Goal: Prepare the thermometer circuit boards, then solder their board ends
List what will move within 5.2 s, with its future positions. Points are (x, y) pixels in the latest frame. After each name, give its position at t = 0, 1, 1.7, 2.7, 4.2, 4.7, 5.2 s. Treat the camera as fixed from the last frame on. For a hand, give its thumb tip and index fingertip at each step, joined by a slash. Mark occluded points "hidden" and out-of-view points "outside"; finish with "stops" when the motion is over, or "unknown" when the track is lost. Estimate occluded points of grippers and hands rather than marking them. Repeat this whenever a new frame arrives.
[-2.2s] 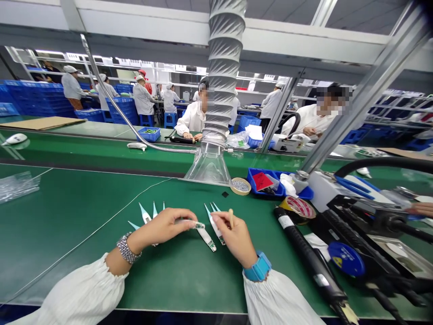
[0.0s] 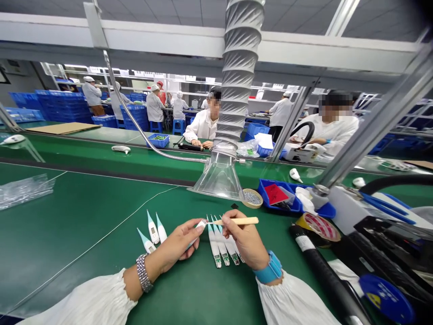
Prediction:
bamboo tweezers: (235, 221) (231, 223) (223, 243) (222, 220) (228, 222) (227, 224) (255, 228)
white thermometer with teal tip: (196, 230) (193, 229) (192, 223) (201, 231) (205, 244) stops
white thermometer with teal tip: (162, 230) (162, 230) (162, 230) (162, 230) (162, 230) (172, 231) (193, 242)
left hand: (205, 226)/(206, 222) (205, 227)/(206, 226) (201, 219)/(202, 220) (208, 232)/(213, 229) (198, 237)/(202, 237) (166, 232)/(175, 233) (204, 227)/(206, 228)
right hand: (224, 215)/(223, 220) (216, 223)/(214, 224) (211, 233)/(203, 231) (211, 223)/(210, 226) (222, 220)/(217, 219) (221, 223)/(216, 223) (248, 214)/(223, 222)

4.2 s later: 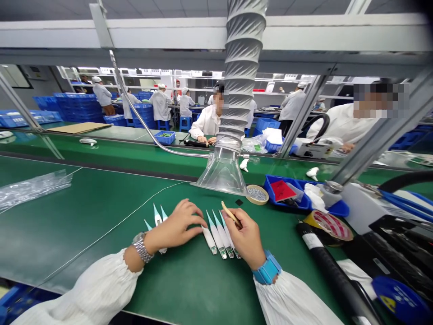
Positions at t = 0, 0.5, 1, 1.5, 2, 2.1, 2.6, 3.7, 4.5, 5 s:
bamboo tweezers: (231, 216) (230, 218) (257, 222) (241, 229) (236, 226) (236, 226) (235, 227) (222, 219) (224, 211) (233, 214)
white thermometer with teal tip: (164, 216) (175, 223) (193, 233) (194, 224) (193, 223) (193, 223) (194, 223) (200, 226) (200, 224) (192, 229)
left hand: (202, 229)/(206, 230) (171, 224)/(180, 225) (206, 220)/(209, 221) (208, 225)/(209, 222) (207, 225)/(209, 223) (206, 224)/(210, 222) (206, 223)/(209, 221) (212, 225)/(216, 228) (209, 223)/(212, 224) (204, 218)/(205, 221)
right hand: (225, 213)/(220, 213) (224, 217)/(219, 216) (250, 208)/(226, 215) (214, 220)/(214, 221) (211, 222)/(211, 225) (211, 222)/(210, 224) (211, 222)/(210, 223) (211, 221)/(208, 223) (219, 213)/(215, 216) (226, 210)/(216, 212)

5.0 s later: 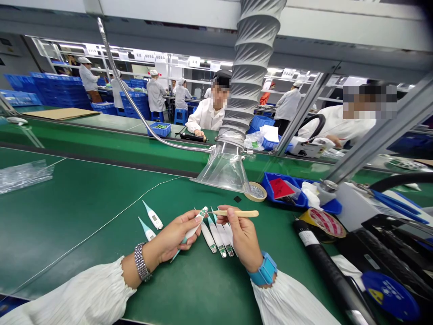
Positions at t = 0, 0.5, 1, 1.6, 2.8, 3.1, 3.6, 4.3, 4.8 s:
bamboo tweezers: (235, 213) (230, 232) (244, 209) (243, 208) (238, 220) (236, 218) (235, 218) (227, 242) (229, 210)
white thermometer with teal tip: (192, 228) (191, 226) (191, 219) (203, 242) stops
white thermometer with teal tip: (154, 217) (154, 217) (154, 217) (154, 217) (197, 220) (195, 219) (196, 221) (196, 219) (203, 221)
left hand: (205, 216)/(205, 219) (203, 214)/(205, 214) (201, 222)/(205, 218) (204, 231)/(204, 232) (207, 215)/(207, 219) (207, 218)/(207, 224) (206, 219)/(210, 223) (205, 217)/(205, 213) (209, 219)/(210, 221)
right hand: (229, 208)/(217, 210) (217, 227)/(207, 218) (238, 203)/(227, 202) (238, 204)/(226, 203) (220, 213)/(216, 213) (218, 213)/(214, 215) (218, 214)/(214, 215) (211, 227)/(203, 223) (222, 214)/(214, 215)

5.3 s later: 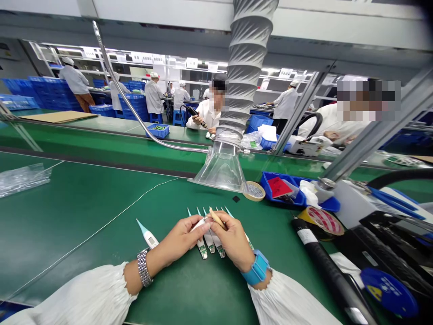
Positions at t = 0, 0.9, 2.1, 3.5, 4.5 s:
bamboo tweezers: (217, 219) (225, 206) (230, 235) (235, 216) (231, 218)
white thermometer with teal tip: (200, 225) (194, 232) (188, 226) (188, 251) (188, 251)
white thermometer with teal tip: (149, 237) (149, 237) (149, 237) (158, 245) (193, 221)
left hand: (212, 223)/(213, 228) (206, 217)/(208, 219) (199, 211)/(201, 211) (156, 248)/(164, 250) (203, 218)/(208, 221)
right hand: (208, 220)/(205, 218) (220, 209)/(213, 212) (214, 229)/(204, 222) (222, 210)/(219, 206) (215, 216)/(212, 216)

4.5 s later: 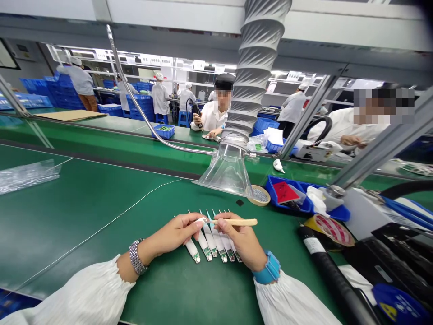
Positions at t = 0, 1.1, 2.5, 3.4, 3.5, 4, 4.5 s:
bamboo tweezers: (235, 222) (238, 223) (220, 225) (222, 217) (222, 218) (220, 217) (245, 214)
white thermometer with teal tip: (197, 224) (198, 225) (203, 227) (201, 229) (201, 229) (205, 229) (197, 233)
left hand: (206, 221)/(211, 224) (207, 223)/(213, 222) (215, 222)/(217, 229) (216, 224)/(225, 228) (215, 223)/(223, 229) (215, 223)/(211, 236) (208, 219)/(210, 227)
right hand: (218, 219)/(215, 219) (216, 221)/(213, 220) (214, 222)/(209, 217) (213, 222)/(211, 220) (212, 221)/(211, 220) (213, 218)/(211, 221) (237, 214)/(223, 218)

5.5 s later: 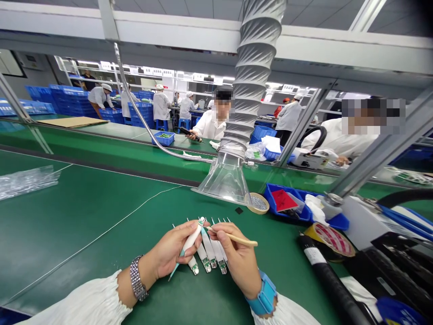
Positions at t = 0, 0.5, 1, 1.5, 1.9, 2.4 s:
bamboo tweezers: (235, 238) (231, 232) (228, 235) (227, 233) (246, 223) (242, 225)
white thermometer with teal tip: (191, 239) (196, 248) (198, 250) (198, 248) (172, 254) (170, 260)
left hand: (201, 223)/(205, 228) (209, 231)/(208, 245) (211, 235)/(209, 249) (211, 235)/(210, 244) (182, 258)/(183, 264) (173, 237)/(175, 236)
right hand: (218, 231)/(211, 231) (222, 229)/(213, 230) (212, 230)/(208, 233) (213, 230)/(208, 232) (235, 217)/(227, 217) (232, 218)/(226, 218)

